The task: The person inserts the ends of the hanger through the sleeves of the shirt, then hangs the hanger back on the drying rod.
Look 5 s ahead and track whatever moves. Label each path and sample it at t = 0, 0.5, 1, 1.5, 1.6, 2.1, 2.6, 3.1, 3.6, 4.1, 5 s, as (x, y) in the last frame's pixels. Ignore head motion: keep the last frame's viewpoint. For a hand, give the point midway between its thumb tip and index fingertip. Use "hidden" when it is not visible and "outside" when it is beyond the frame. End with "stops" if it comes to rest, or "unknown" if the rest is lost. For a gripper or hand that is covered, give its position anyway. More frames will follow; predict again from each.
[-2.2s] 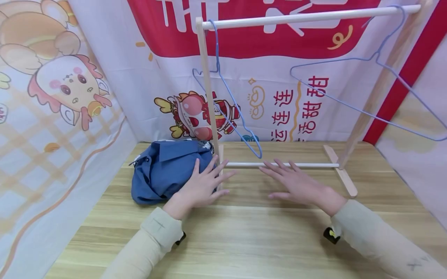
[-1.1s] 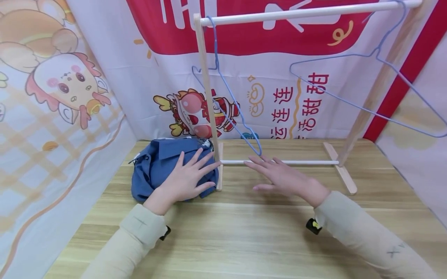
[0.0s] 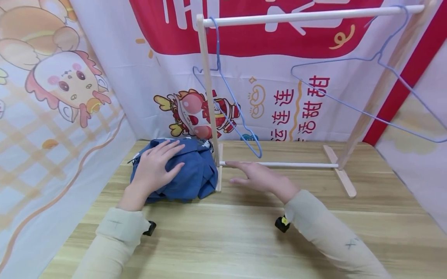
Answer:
blue collared shirt: (183, 175) (183, 175) (183, 175) (176, 170) (176, 170) (174, 170) (172, 170) stops
left hand: (181, 155) (167, 149) (160, 151) (150, 154) (151, 155) (152, 158) (152, 160) (152, 160) (150, 159) (148, 166) (149, 165)
right hand: (223, 171) (215, 168) (210, 168) (207, 162) (206, 161) (195, 157) (191, 158) (189, 160) (188, 160) (197, 162) (191, 162)

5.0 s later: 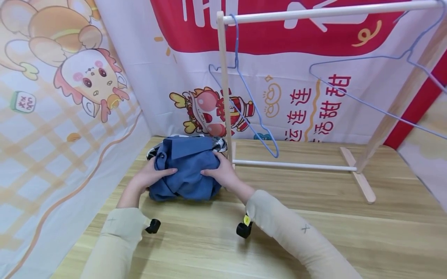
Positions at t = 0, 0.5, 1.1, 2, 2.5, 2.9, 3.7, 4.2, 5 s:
blue collared shirt: (186, 168) (185, 168) (191, 168) (204, 173) (218, 180) (233, 186) (261, 190) (278, 199) (292, 213)
left hand: (164, 161) (163, 161) (163, 157) (178, 161) (192, 166) (205, 171) (231, 174) (243, 183) (255, 195)
right hand: (204, 159) (202, 157) (211, 152) (225, 157) (238, 164) (253, 169) (282, 174) (297, 182) (313, 196)

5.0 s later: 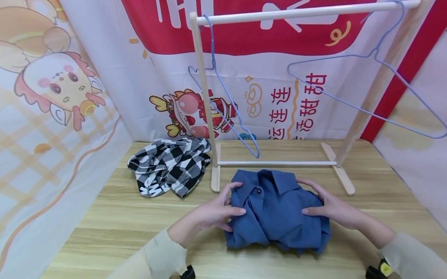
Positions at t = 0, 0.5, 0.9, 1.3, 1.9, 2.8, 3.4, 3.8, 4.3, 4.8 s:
left hand: (239, 196) (236, 203) (232, 201) (224, 192) (225, 190) (232, 190) (230, 184) (225, 180) (229, 182) (221, 181)
right hand: (296, 193) (295, 203) (296, 202) (300, 199) (299, 198) (290, 188) (293, 185) (295, 181) (305, 172) (309, 169)

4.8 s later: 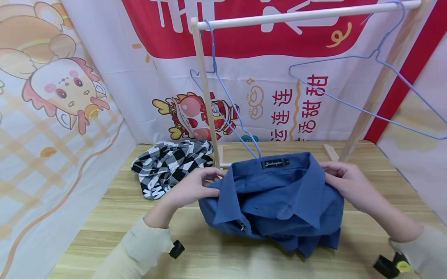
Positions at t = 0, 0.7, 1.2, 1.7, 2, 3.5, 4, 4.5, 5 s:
blue collared shirt: (275, 205) (275, 208) (283, 209) (277, 208) (276, 213) (270, 208) (271, 203) (279, 201) (274, 213)
left hand: (223, 183) (209, 194) (224, 205) (218, 189) (216, 183) (206, 174) (201, 172) (203, 174) (210, 187)
right hand: (312, 170) (320, 182) (330, 178) (326, 180) (322, 198) unknown

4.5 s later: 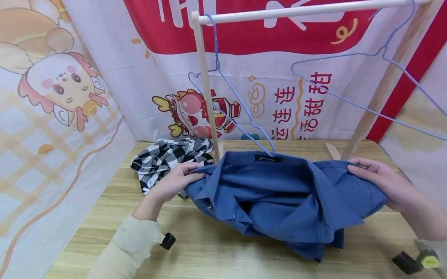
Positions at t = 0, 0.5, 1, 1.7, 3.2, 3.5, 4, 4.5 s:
blue collared shirt: (281, 201) (275, 213) (274, 214) (274, 211) (279, 201) (279, 201) (278, 198) (278, 203)
left hand: (203, 173) (210, 186) (224, 183) (224, 182) (217, 169) (214, 172) (209, 165) (218, 180)
right hand: (340, 169) (323, 187) (304, 187) (304, 201) (324, 172) (328, 172) (329, 169) (326, 176)

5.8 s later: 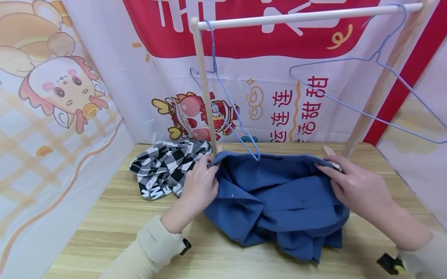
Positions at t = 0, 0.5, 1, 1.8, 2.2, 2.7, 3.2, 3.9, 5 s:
left hand: (216, 169) (209, 173) (209, 169) (216, 171) (219, 167) (223, 167) (219, 172) (218, 179) (218, 181)
right hand: (319, 173) (321, 184) (319, 179) (323, 187) (320, 185) (318, 185) (318, 181) (326, 168) (402, 106)

